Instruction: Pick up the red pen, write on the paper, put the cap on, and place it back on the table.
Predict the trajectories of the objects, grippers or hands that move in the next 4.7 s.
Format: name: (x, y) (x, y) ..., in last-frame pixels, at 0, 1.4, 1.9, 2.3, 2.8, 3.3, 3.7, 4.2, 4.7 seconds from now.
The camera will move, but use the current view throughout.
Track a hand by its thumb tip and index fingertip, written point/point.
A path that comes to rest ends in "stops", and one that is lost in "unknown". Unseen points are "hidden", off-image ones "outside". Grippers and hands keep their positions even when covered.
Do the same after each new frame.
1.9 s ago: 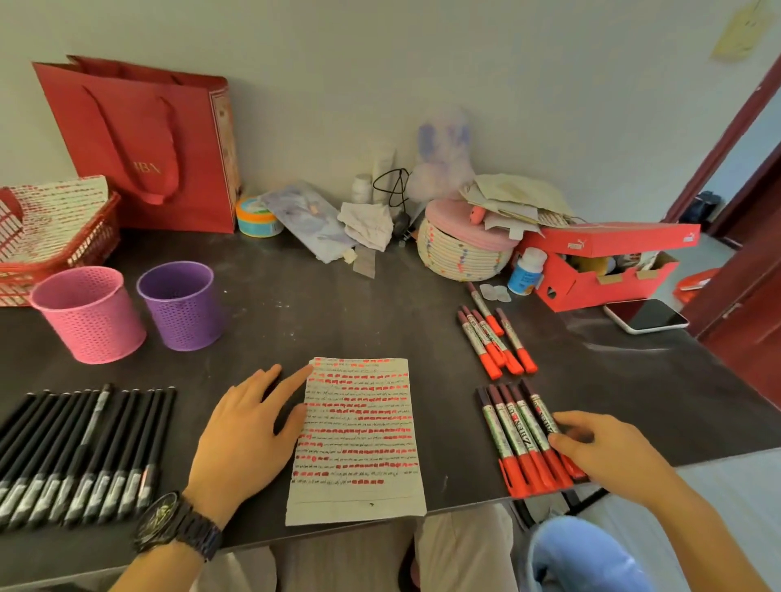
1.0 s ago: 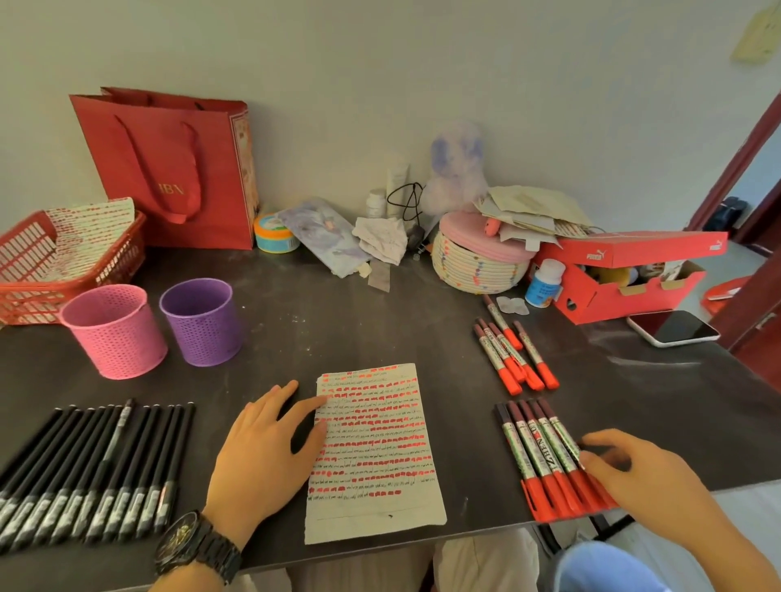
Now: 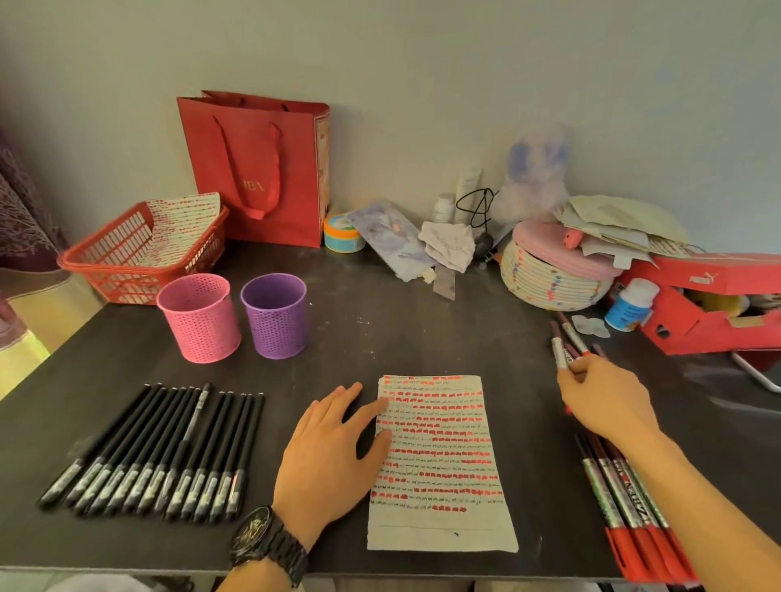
red marker pen: (561, 360) outside outside (627, 533) (536, 476) (536, 486) stops
red marker cap: hidden hidden outside outside (482, 585) outside stops
left hand: (391, 428)/(384, 385) outside outside outside (492, 565)/(484, 526) stops
right hand: (562, 368)/(564, 375) outside outside (690, 497)/(599, 507) (490, 454)/(510, 485) (492, 462)/(503, 486) (490, 463)/(503, 491) (492, 463)/(506, 492) (497, 464)/(511, 493)

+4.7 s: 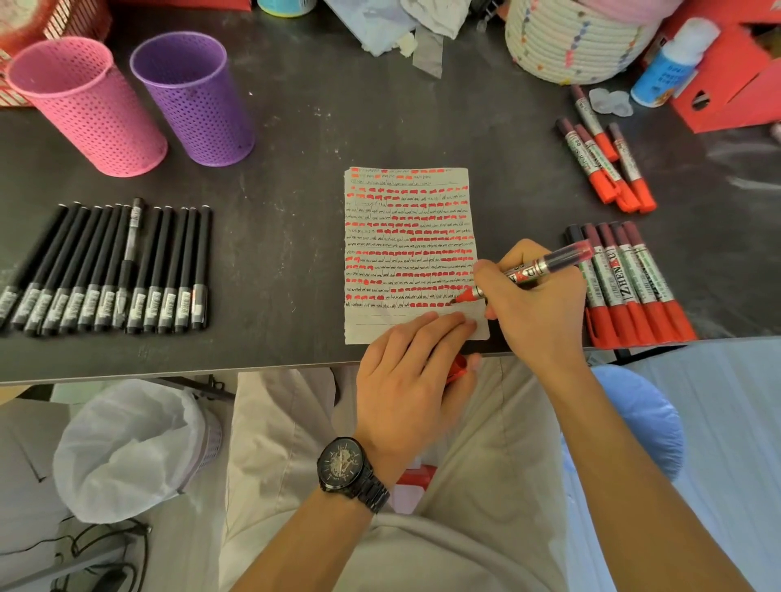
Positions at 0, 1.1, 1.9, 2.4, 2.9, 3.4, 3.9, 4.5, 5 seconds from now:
red marker pen: (525, 272) (497, 426) (445, 432) (407, 452) (366, 472) (403, 486) (393, 449) (438, 453) (464, 424)
red marker cap: (456, 367) (396, 445) (396, 429) (362, 433) (345, 445) hidden hidden (401, 457) (425, 448)
left hand: (472, 343)/(463, 316) (415, 441)/(404, 427) (411, 439)/(421, 415) (388, 432)/(387, 398) (311, 376)/(298, 424) (388, 377)/(366, 426) (376, 353)/(361, 389) (395, 434)/(399, 458) (419, 427)/(422, 439)
right hand: (482, 257)/(495, 283) (488, 406)/(480, 428) (455, 414)/(439, 422) (417, 448)/(407, 463) (373, 458)/(348, 486) (407, 485)/(396, 487) (399, 446)/(391, 449) (446, 436)/(458, 412) (438, 437)/(447, 423)

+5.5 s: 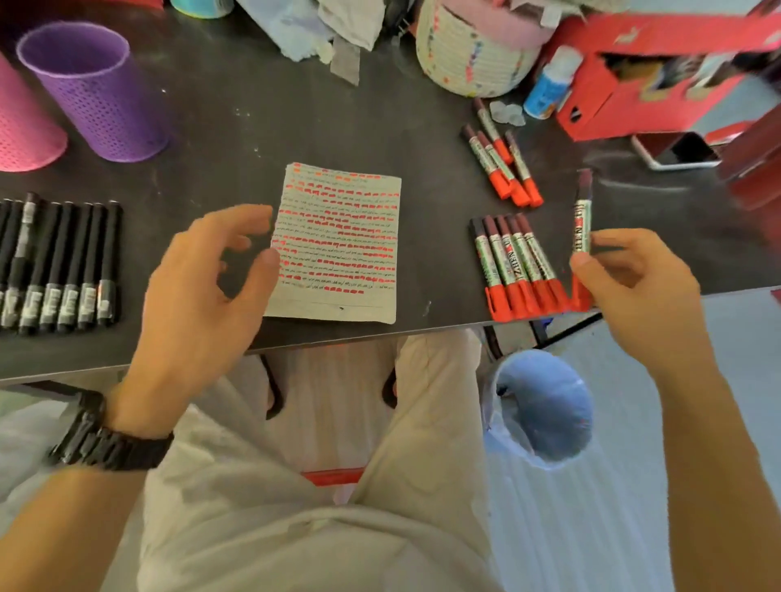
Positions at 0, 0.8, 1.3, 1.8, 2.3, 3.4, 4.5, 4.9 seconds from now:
red marker pen: (582, 238) (554, 242) (548, 242) (536, 251) stops
red marker pen: (486, 161) (486, 161) (486, 161) (482, 157) (467, 134) (380, 416) (507, 366) (507, 290)
red marker cap: (582, 292) (568, 291) (564, 288) stops
red marker cap: (500, 186) (500, 186) (500, 186) (486, 180) (471, 174) (352, 430) (363, 466) (310, 392)
left hand: (269, 255)/(272, 212) (280, 269)/(284, 246) (279, 265)/(285, 240) (284, 268)/(283, 235) (281, 270)/(282, 240) (345, 394)/(340, 441) (372, 425)/(340, 482) (353, 372)/(318, 415)
right hand: (576, 257)/(584, 242) (545, 259)/(557, 255) (544, 242)/(555, 240) (483, 170)/(499, 161) (463, 144)/(462, 155) (410, 368)/(408, 403) (518, 303)/(541, 353) (562, 239)/(508, 277)

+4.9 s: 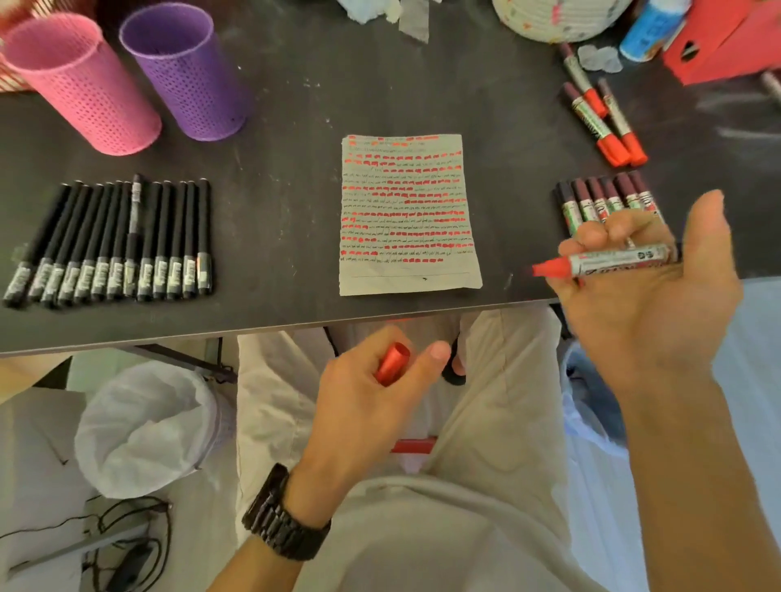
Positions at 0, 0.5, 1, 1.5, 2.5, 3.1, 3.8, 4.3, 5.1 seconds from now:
red marker pen: (616, 259) (525, 216) (521, 226) (514, 230) (515, 229) (563, 303) (498, 363) (465, 375) (415, 403)
red marker cap: (393, 364) (443, 324) (441, 325) (441, 325) (440, 325) (401, 344) (370, 399) (382, 396) (373, 396)
left hand: (440, 345)/(402, 386) (460, 302)/(452, 273) (452, 295)/(451, 271) (449, 294)/(450, 271) (451, 297)/(449, 271) (423, 307)/(429, 314) (390, 399)/(397, 390) (395, 398)/(405, 363) (390, 408)/(394, 386)
right hand: (691, 198)/(622, 243) (484, 188)/(496, 219) (487, 214)/(500, 240) (482, 216)/(493, 242) (484, 217)/(494, 241) (548, 255)/(516, 288) (494, 351)/(490, 363) (459, 369)/(455, 377) (418, 412)/(414, 398)

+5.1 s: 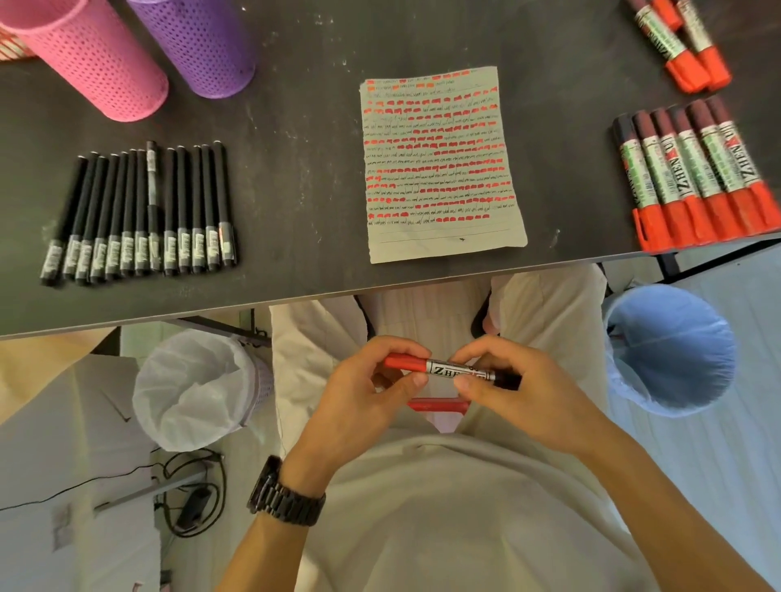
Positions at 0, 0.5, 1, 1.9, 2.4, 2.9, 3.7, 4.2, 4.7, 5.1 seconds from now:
red marker pen: (451, 371) (423, 379) (450, 367) (594, 268) (757, 138) outside (778, 148) (769, 153) stops
red marker pen: (665, 40) (665, 40) (665, 40) (665, 40) (665, 40) (665, 40) (665, 40) (665, 40) (649, 28) outside
red marker cap: (406, 364) (386, 356) (429, 342) (540, 310) (749, 238) (776, 221) outside outside stops
red marker cap: (688, 73) (688, 73) (688, 73) (688, 73) (688, 73) (688, 73) (688, 73) (688, 73) (648, 77) (605, 81)
left hand: (425, 376)/(428, 354) (355, 270)/(373, 296) (398, 243)/(369, 289) (524, 317)/(535, 303) (485, 177)/(495, 196) (389, 165)/(379, 116) (390, 165)/(378, 115) (387, 161)/(374, 110) (386, 161)/(373, 111) (381, 158)/(372, 110)
right hand: (454, 380)/(450, 366) (443, 386)/(436, 394) (467, 373)/(467, 401) (550, 282)/(555, 266) (711, 192)/(698, 211) (777, 158)/(770, 157) (767, 156)/(774, 153) (689, 40)/(694, 26) (656, 41)/(668, 19) (637, 17)/outside

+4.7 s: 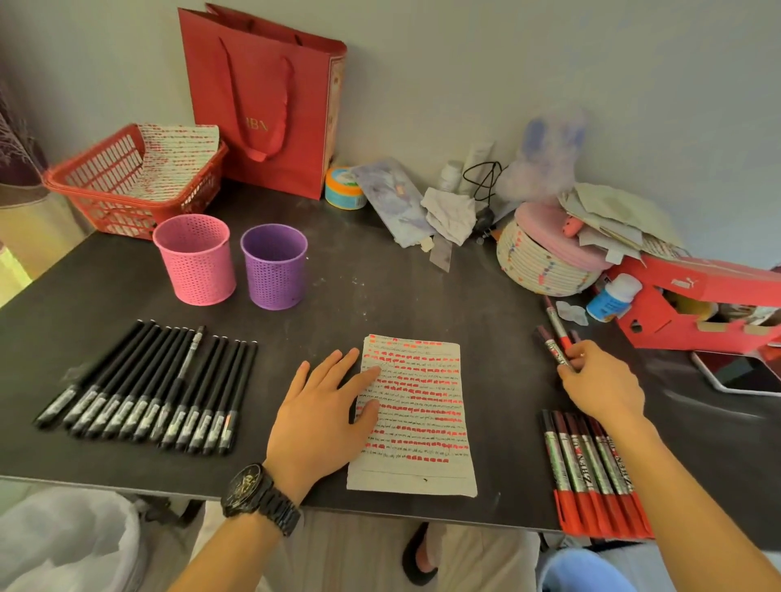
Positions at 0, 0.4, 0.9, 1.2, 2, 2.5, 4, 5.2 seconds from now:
red marker pen: (559, 355) (560, 362) (492, 527) (460, 586) outside outside (513, 454) (509, 454)
red marker cap: (559, 394) (532, 395) (436, 550) outside outside outside (441, 533) (439, 533)
left hand: (378, 396)/(378, 356) (376, 394)/(377, 356) (382, 469)/(398, 448) (416, 566)/(416, 584) outside outside (448, 511)/(450, 478) (450, 509)/(449, 478)
right hand: (564, 365)/(570, 354) (548, 369)/(543, 352) (474, 550)/(470, 525) outside/(443, 578) (487, 565)/outside (539, 564)/outside (480, 432)/(488, 461) (479, 432)/(486, 461)

